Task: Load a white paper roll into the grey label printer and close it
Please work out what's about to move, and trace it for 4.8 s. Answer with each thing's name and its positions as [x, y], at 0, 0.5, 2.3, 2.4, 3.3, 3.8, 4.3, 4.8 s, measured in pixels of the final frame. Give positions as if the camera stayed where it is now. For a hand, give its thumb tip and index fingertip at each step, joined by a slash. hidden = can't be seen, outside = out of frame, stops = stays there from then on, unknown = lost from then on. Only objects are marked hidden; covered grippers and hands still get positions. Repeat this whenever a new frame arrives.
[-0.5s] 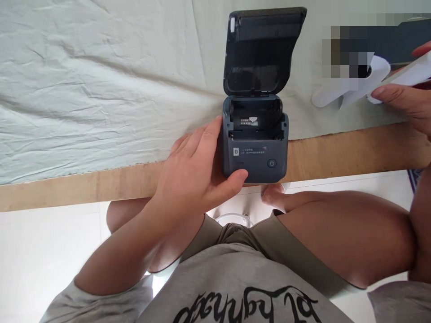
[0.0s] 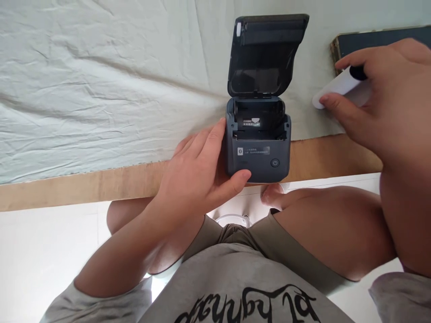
white paper roll with wide black core: [342, 86] hidden [259, 138] [259, 138] hidden hidden hidden hidden
left hand: [243, 167]/[228, 120] [244, 168]/[228, 120] [245, 153]/[241, 113] [244, 152]/[239, 111] [254, 171]/[250, 126] [257, 178]/[237, 109] [250, 184]/[229, 124] [253, 178]/[237, 127]
right hand: [312, 93]/[322, 63] [298, 101]/[294, 48] [290, 112]/[303, 52] [289, 105]/[303, 44] [267, 124]/[258, 98] [283, 118]/[260, 98] [303, 115]/[281, 89] [341, 94]/[281, 88]

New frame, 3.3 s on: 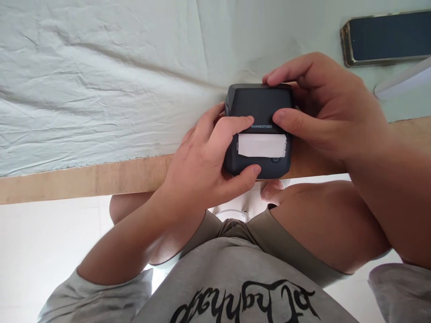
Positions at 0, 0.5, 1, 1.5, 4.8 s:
left hand: [252, 167]/[249, 120] [256, 174]/[236, 102] [249, 180]/[228, 118] [251, 174]/[236, 121] [241, 165]/[232, 118]
right hand: [268, 117]/[259, 90] [284, 112]/[261, 90] [306, 108]/[283, 80] [349, 83]/[284, 80] unknown

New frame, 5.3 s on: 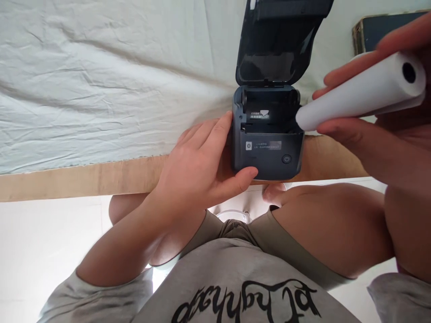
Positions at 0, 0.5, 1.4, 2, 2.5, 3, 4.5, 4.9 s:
white paper roll with narrow core: hidden [274, 99] [266, 122] [271, 127] hidden hidden hidden hidden
left hand: [247, 165]/[238, 116] [251, 167]/[235, 115] [245, 164]/[259, 138] [244, 163]/[255, 144] [248, 166]/[255, 124] [246, 164]/[254, 126] [239, 171]/[254, 119] [239, 172]/[253, 121]

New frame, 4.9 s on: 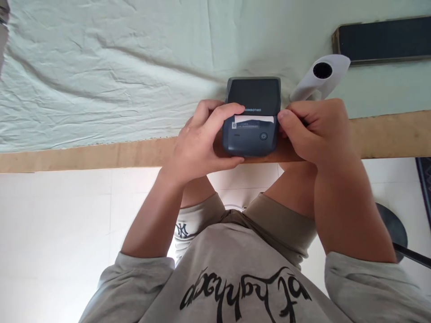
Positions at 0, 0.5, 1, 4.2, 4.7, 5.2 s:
white paper roll with wide black core: [318, 79] [318, 79] [318, 79] [318, 79] [323, 79] [250, 76]
left hand: [230, 156]/[241, 111] [234, 163]/[234, 100] [238, 157]/[239, 104] [237, 151]/[230, 93] [240, 148]/[233, 97] [241, 148]/[233, 95]
right hand: [270, 113]/[296, 134] [271, 114]/[288, 128] [270, 105]/[282, 124] unknown

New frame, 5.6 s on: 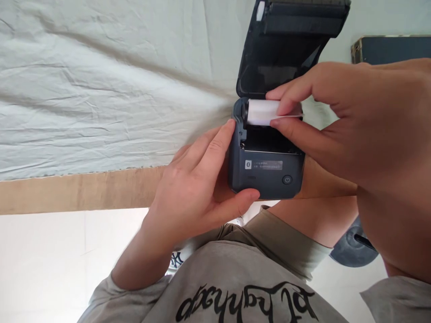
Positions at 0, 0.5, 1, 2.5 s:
white paper roll with wide black core: [271, 111] [272, 142] hidden hidden
left hand: [255, 192]/[248, 120] [251, 188]/[257, 155] [247, 184]/[257, 163] [267, 195]/[244, 121]

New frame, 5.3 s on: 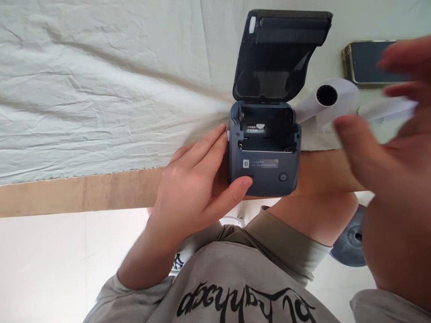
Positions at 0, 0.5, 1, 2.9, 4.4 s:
white paper roll with narrow core: [387, 109] [350, 124] [321, 135] [271, 161] hidden
left hand: [249, 177]/[241, 135] [251, 178]/[238, 132] [250, 178]/[244, 132] [247, 186]/[259, 166] [263, 191]/[238, 124]

